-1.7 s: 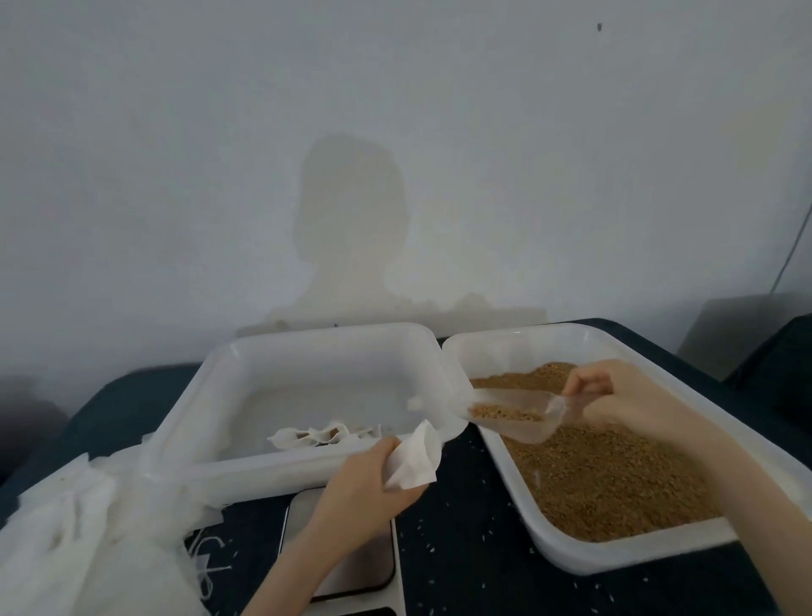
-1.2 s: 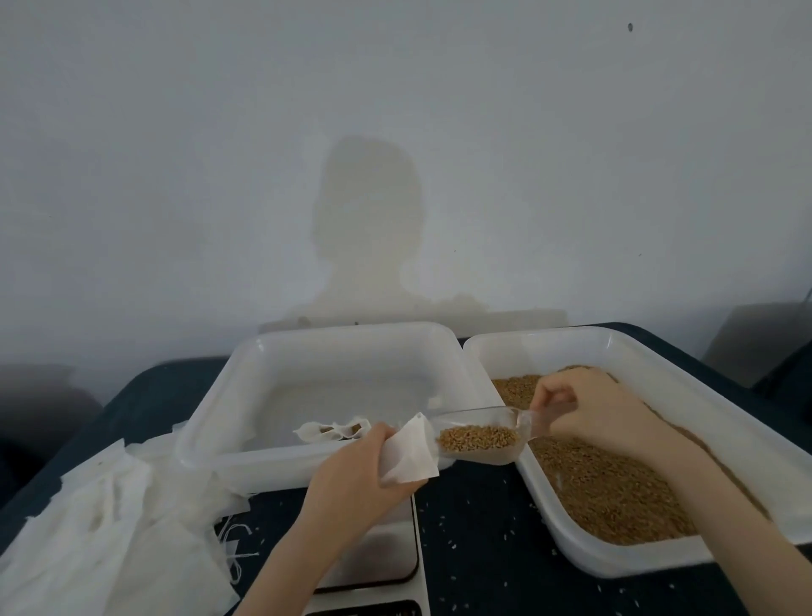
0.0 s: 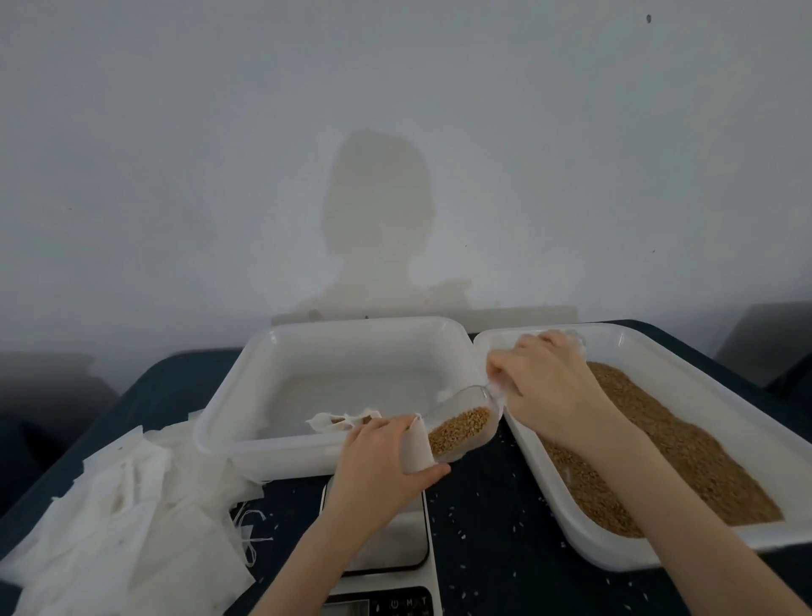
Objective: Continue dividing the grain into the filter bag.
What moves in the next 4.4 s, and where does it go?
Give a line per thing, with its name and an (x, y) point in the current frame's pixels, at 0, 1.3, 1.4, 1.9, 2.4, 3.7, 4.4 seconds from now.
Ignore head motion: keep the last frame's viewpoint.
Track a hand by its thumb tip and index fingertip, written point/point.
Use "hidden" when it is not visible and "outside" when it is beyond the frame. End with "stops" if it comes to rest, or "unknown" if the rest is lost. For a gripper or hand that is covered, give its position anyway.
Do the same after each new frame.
clear plastic scoop: (475, 411) (467, 387) (465, 386) (458, 391) (493, 406) (495, 393) (585, 437)
white drawstring filter bag: (416, 448) (425, 437) (426, 436) (426, 439) (423, 436) (413, 446) (392, 488)
left hand: (452, 463)/(424, 410) (462, 447)/(433, 414) (463, 449)/(434, 417) (461, 451)/(430, 439) (451, 449)/(437, 418) (434, 433)/(429, 422) (383, 465)/(391, 457)
right hand: (507, 374)/(493, 382) (500, 347)/(487, 354) (501, 344)/(489, 357) (494, 355)/(482, 368) (538, 383)/(512, 391) (536, 370)/(510, 371) (614, 459)/(609, 452)

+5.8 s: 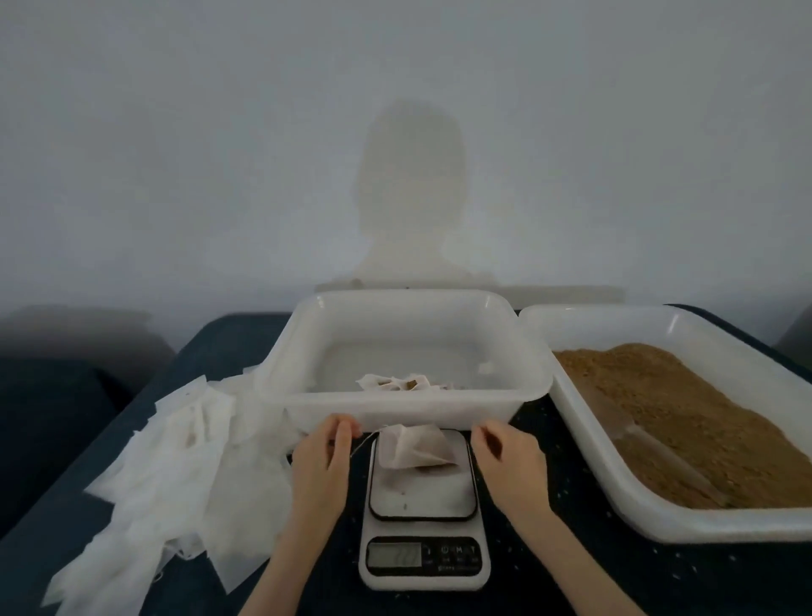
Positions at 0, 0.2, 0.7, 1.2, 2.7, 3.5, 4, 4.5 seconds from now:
white drawstring filter bag: (415, 447) (415, 447) (415, 447) (415, 447) (368, 373) (361, 381) stops
white drawstring filter bag: hidden hidden hidden hidden hidden (265, 526) (280, 514) (368, 434)
left hand: (342, 422)/(360, 433) (335, 430)/(354, 441) (333, 438)/(354, 447) (343, 438)/(359, 445) (345, 355)/(349, 365) (306, 431)/(313, 410) (310, 492)/(316, 476) (377, 437)/(380, 430)
right hand: (473, 429)/(482, 458) (490, 430)/(497, 460) (499, 431)/(507, 460) (497, 431)/(507, 460) (490, 433)/(499, 464) (490, 433)/(490, 462) (495, 434)/(496, 462) (474, 420)/(474, 450)

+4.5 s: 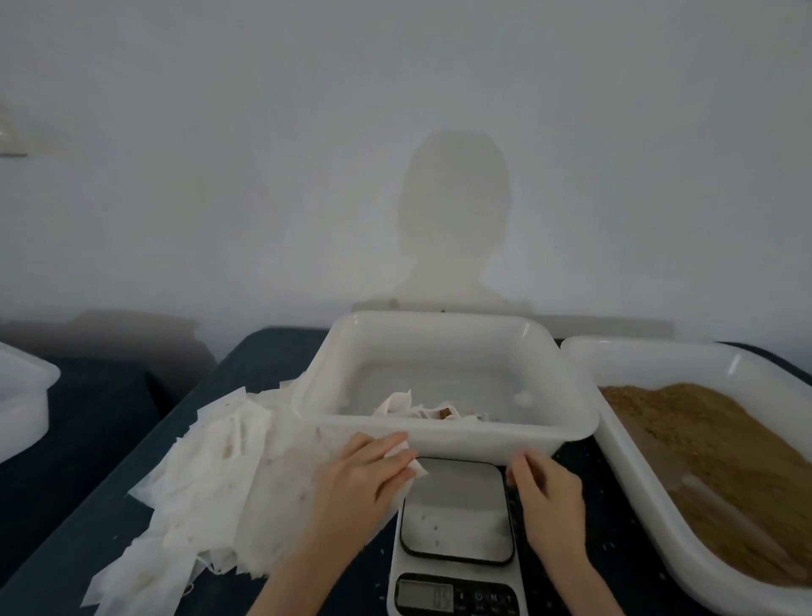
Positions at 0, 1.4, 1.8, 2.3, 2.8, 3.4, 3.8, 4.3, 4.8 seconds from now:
white drawstring filter bag: (405, 462) (465, 457) (464, 458) (468, 459) (476, 462) (472, 509) (483, 481) (505, 449) (607, 452)
left hand: (413, 466)/(415, 458) (493, 485)/(471, 411) (490, 478)/(468, 412) (498, 483)/(483, 413) (478, 460)/(480, 456) (489, 466)/(489, 468) (501, 525)/(499, 423) (518, 474)/(505, 454) (608, 476)/(592, 454)
right hand: (513, 456)/(512, 488) (468, 451)/(474, 473) (477, 463)/(476, 457) (476, 463)/(470, 451) (489, 466)/(498, 459) (488, 484)/(495, 512) (494, 481)/(506, 504) (572, 424)/(563, 429) (702, 515)/(719, 509)

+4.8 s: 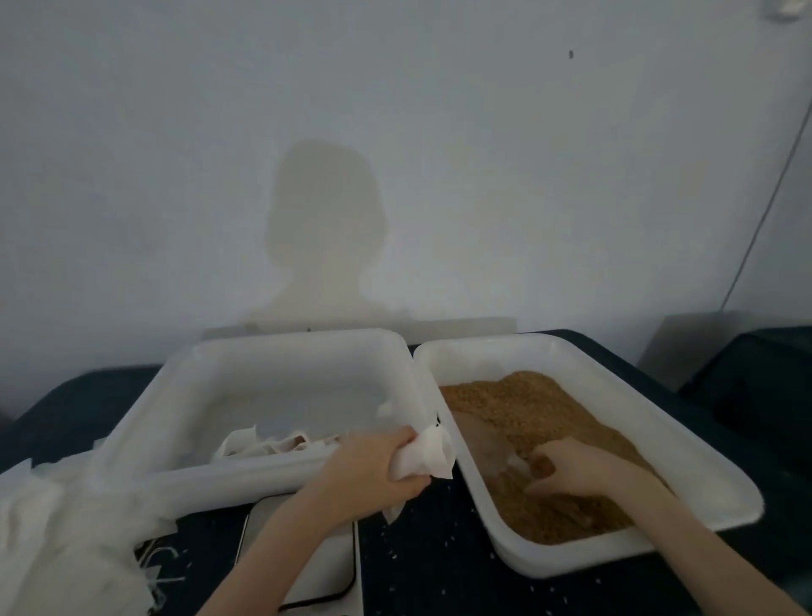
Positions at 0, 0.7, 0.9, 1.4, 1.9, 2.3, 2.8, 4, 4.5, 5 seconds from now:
clear plastic scoop: (500, 455) (551, 467) (547, 483) (540, 439) (498, 431) (484, 440) (465, 447) (498, 420) (560, 470) (551, 487)
white drawstring filter bag: (422, 458) (418, 460) (419, 463) (412, 462) (386, 452) (389, 455) (393, 467) (400, 461) (424, 467) (429, 472)
left hand: (431, 479)/(421, 459) (429, 484)/(418, 466) (429, 488)/(416, 475) (422, 486)/(411, 474) (399, 475)/(389, 461) (409, 475)/(396, 447) (418, 488)/(406, 424) (427, 467)/(411, 413) (454, 491)/(430, 410) (460, 493)/(435, 411)
right hand: (519, 491)/(534, 481) (588, 455)/(567, 460) (593, 473)/(564, 481) (596, 463)/(581, 467) (551, 439)/(524, 447) (534, 444)/(507, 455) (508, 446)/(490, 449) (519, 416)/(498, 390) (582, 459)/(579, 467) (562, 474)/(562, 481)

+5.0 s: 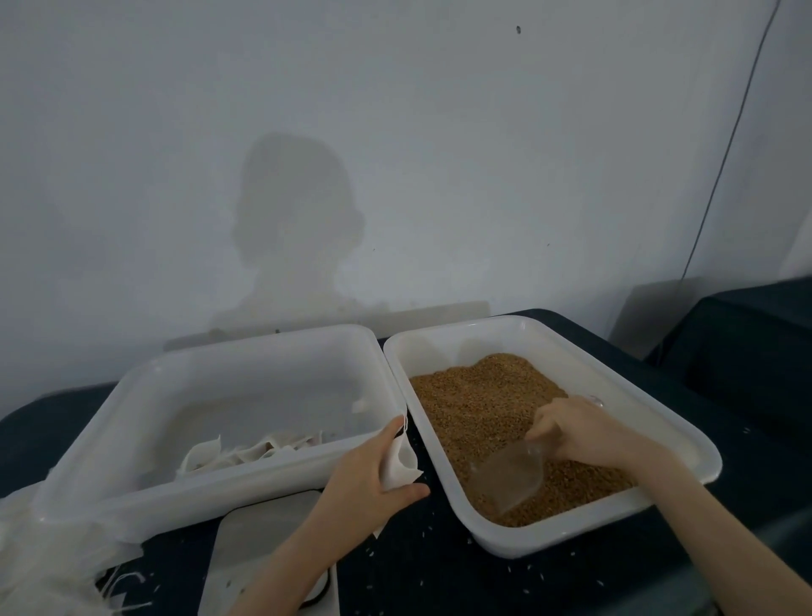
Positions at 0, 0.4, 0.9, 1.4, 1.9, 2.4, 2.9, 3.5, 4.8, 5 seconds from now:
clear plastic scoop: (523, 467) (518, 427) (475, 427) (457, 430) (429, 394) (406, 388) (420, 413) (492, 445) (489, 465) (489, 465)
white drawstring filter bag: (398, 466) (393, 463) (387, 463) (385, 462) (385, 451) (379, 468) (342, 465) (327, 473) (266, 529) (262, 537)
left hand: (430, 484)/(401, 403) (423, 480)/(393, 403) (420, 475)/(392, 403) (419, 476)/(393, 408) (417, 453)/(383, 392) (408, 448)/(376, 395) (369, 450)/(366, 403) (346, 437)/(356, 444) (265, 511)/(274, 499) (249, 540)/(252, 504)
right hand: (534, 453)/(534, 460) (546, 439)/(524, 418) (492, 428)/(477, 412) (473, 425)/(453, 411) (465, 360)/(427, 368) (433, 343)/(406, 358) (446, 392)/(416, 382) (521, 465)/(531, 455) (265, 528)/(272, 514) (294, 528)/(288, 517)

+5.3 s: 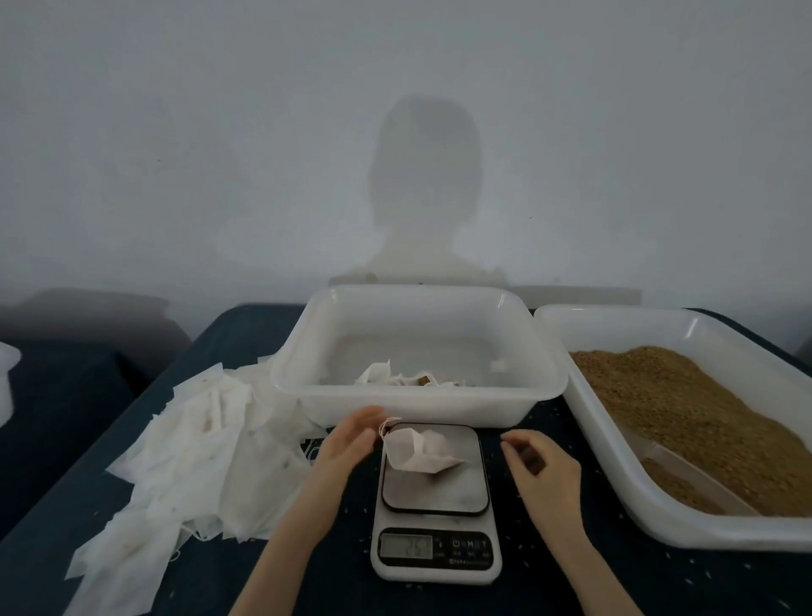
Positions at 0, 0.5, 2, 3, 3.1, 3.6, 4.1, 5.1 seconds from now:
white drawstring filter bag: (421, 451) (421, 451) (426, 386) (404, 374) stops
white drawstring filter bag: hidden hidden hidden hidden hidden (296, 487) (303, 458) (325, 464)
left hand: (380, 431)/(385, 411) (335, 431)/(352, 427) (346, 441)/(361, 436) (357, 442)/(363, 435) (347, 442)/(352, 432) (289, 565)/(300, 519) (313, 461)/(320, 447) (336, 462)/(309, 411)
right hand: (502, 452)/(498, 442) (513, 449)/(510, 441) (437, 369)/(441, 373) (410, 383)/(411, 392) (391, 410)/(393, 417) (334, 473)/(334, 480) (329, 433)/(319, 453) (337, 441)/(344, 457)

